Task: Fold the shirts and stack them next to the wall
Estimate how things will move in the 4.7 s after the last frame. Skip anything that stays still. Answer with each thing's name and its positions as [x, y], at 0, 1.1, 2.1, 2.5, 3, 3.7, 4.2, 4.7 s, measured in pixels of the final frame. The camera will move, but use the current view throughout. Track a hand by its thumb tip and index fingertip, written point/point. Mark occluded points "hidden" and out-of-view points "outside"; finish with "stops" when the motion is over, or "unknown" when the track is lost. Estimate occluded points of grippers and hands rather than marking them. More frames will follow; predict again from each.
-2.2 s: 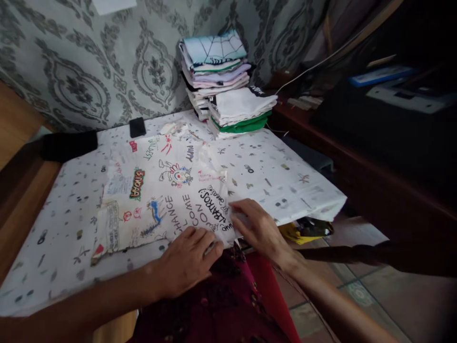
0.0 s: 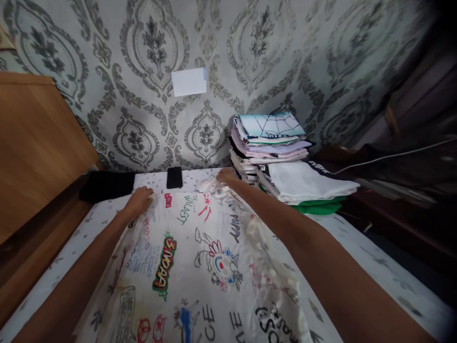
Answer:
white T-shirt with colorful doodle print: [200, 262] [204, 301] [201, 297] [203, 302] [201, 299] [199, 311] [208, 312] [208, 307]
left hand: [150, 198]/[153, 196] [134, 239]/[140, 234] [151, 246]/[152, 231] [141, 247]/[141, 248] [169, 252]/[170, 231] [125, 250]/[135, 251] [219, 276]/[230, 258] [216, 280]/[224, 249]
right hand: [212, 173]/[216, 171] [267, 262]/[264, 260] [228, 217]/[226, 206] [185, 257]/[177, 250] [211, 250]/[210, 239] [219, 294]/[207, 284] [260, 290]/[250, 273] [262, 277]/[258, 281]

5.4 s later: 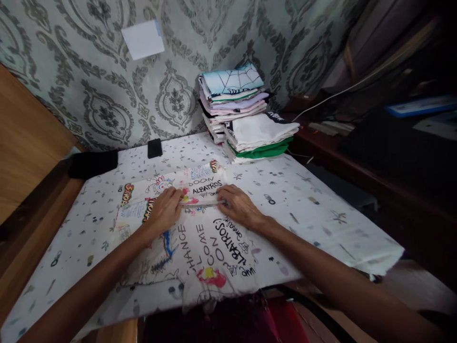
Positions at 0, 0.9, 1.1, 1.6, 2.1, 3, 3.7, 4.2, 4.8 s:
white T-shirt with colorful doodle print: [183, 221] [181, 226] [180, 224] [179, 224] [183, 222] [178, 228] [173, 231] [173, 229] [170, 204]
left hand: [176, 203]/[184, 199] [121, 208]/[130, 205] [123, 206]/[126, 207] [115, 193]/[124, 190] [153, 190]/[151, 181] [140, 200]/[138, 189] [106, 288]/[124, 270] [103, 257]/[114, 254] [120, 233]/[118, 224]
right hand: [221, 203]/[219, 204] [156, 204]/[152, 201] [137, 214]/[131, 206] [131, 209]/[126, 204] [176, 176]/[176, 171] [201, 183]/[200, 175] [258, 280]/[232, 270] [236, 240]/[234, 247] [225, 203]/[226, 195]

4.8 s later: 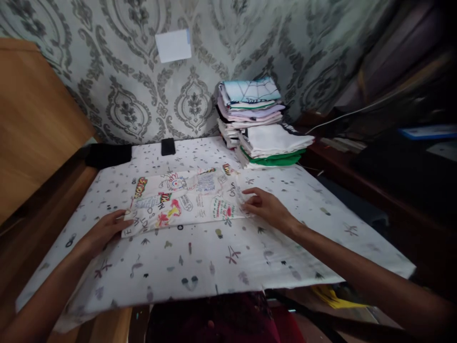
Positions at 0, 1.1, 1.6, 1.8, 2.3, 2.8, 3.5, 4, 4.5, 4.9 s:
white T-shirt with colorful doodle print: [187, 200] [197, 199] [198, 198] [199, 197] [200, 196] [198, 196] [192, 198] [193, 198] [192, 199] [191, 201]
left hand: [138, 222]/[134, 214] [200, 176]/[201, 177] [207, 174]/[203, 175] [205, 172]/[202, 173] [206, 172]/[204, 174] [206, 173]/[205, 172] [233, 179]/[235, 183] [232, 182]/[236, 181] [183, 202]/[187, 196] [181, 207]/[179, 192]
right hand: [241, 204]/[241, 197] [266, 199]/[257, 201] [258, 215]/[259, 217] [259, 216]/[259, 216] [265, 219]/[266, 219] [265, 212]/[263, 212] [239, 172]/[232, 171] [237, 171]/[231, 168] [186, 192]/[183, 190] [175, 185]/[172, 186]

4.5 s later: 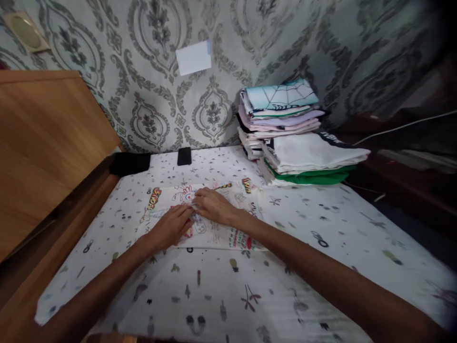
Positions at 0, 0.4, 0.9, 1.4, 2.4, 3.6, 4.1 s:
left hand: [193, 221]/[198, 214] [191, 226]/[190, 207] [191, 209]/[179, 215] [161, 207]/[155, 191] [184, 203]/[179, 188] [145, 224]/[144, 218] [148, 226]/[147, 216]
right hand: [197, 208]/[194, 206] [187, 199]/[184, 199] [184, 199]/[180, 200] [177, 209]/[173, 204] [212, 190]/[213, 183] [260, 233]/[267, 236] [261, 233]/[261, 224]

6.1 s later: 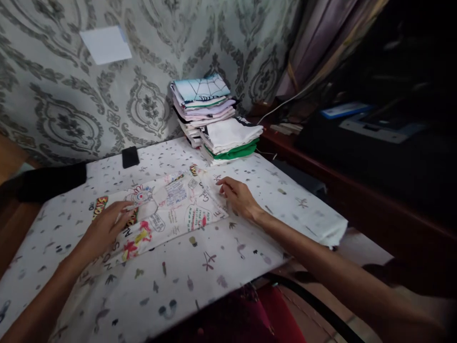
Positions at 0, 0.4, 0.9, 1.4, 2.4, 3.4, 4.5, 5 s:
white T-shirt with colorful doodle print: [159, 212] [162, 208] [164, 208] [159, 209] [154, 215] [161, 209] [156, 208] [170, 205]
left hand: [131, 213]/[135, 205] [168, 182]/[165, 182] [172, 181]/[171, 183] [179, 177]/[179, 179] [95, 234]/[90, 234] [105, 213]/[107, 199] [101, 197]/[99, 191] [149, 176]/[146, 177]
right hand: [224, 185]/[216, 186] [223, 212]/[225, 213] [227, 209]/[228, 214] [225, 208]/[227, 214] [147, 263]/[142, 266] [104, 282]/[99, 262] [87, 268]/[82, 265] [148, 239]/[155, 229]

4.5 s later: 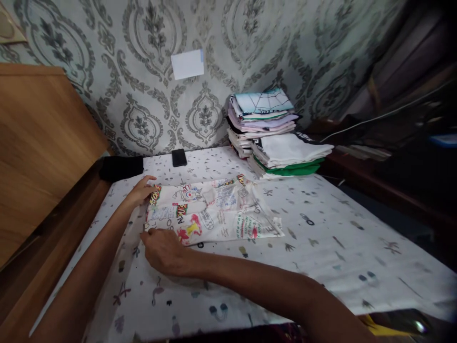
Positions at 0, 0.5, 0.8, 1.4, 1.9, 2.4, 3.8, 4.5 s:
white T-shirt with colorful doodle print: [205, 210] [225, 210] [225, 208] [224, 209] [227, 209] [228, 208] [224, 214] [229, 209]
left hand: [160, 188]/[157, 182] [205, 178]/[201, 179] [208, 183]/[208, 180] [208, 181]/[208, 183] [206, 189]/[207, 185] [196, 254]/[201, 245] [194, 246]/[198, 235] [218, 242]/[218, 242]
right hand: [150, 247]/[145, 243] [209, 238]/[214, 230] [218, 234]/[222, 233] [221, 235]/[213, 222] [222, 232]/[215, 220] [219, 228]/[218, 219] [217, 238]/[216, 226] [218, 227]/[218, 221]

